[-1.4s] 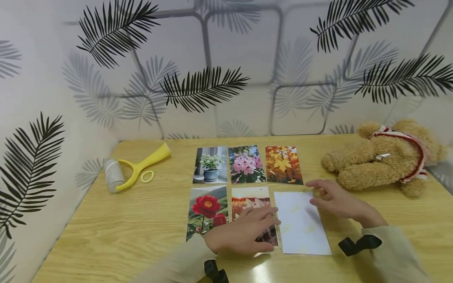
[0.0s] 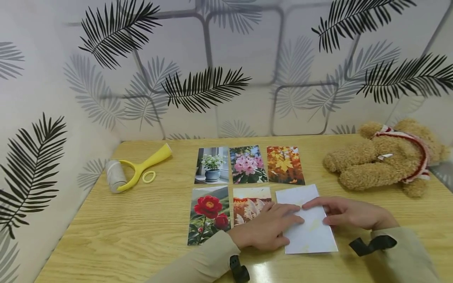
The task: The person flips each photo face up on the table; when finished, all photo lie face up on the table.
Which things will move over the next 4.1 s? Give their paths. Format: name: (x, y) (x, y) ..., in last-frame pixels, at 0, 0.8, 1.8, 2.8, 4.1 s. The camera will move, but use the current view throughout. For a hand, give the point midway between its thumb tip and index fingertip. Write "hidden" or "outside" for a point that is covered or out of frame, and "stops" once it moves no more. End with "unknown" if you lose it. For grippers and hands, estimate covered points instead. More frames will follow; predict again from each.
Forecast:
photo of an orange off-road vehicle: (305, 219) (307, 202) (292, 207) (304, 207) (304, 216)
left hand: (293, 222) (282, 187) (288, 186) (299, 208) (294, 232)
right hand: (308, 207) (311, 194) (295, 192) (302, 179) (305, 200)

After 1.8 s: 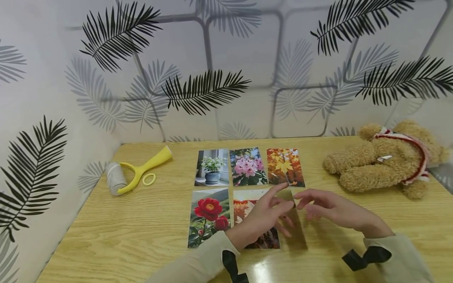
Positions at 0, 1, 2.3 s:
photo of an orange off-road vehicle: (292, 209) (304, 208) (305, 217)
left hand: (288, 187) (299, 210) (294, 234)
right hand: (295, 194) (302, 181) (305, 201)

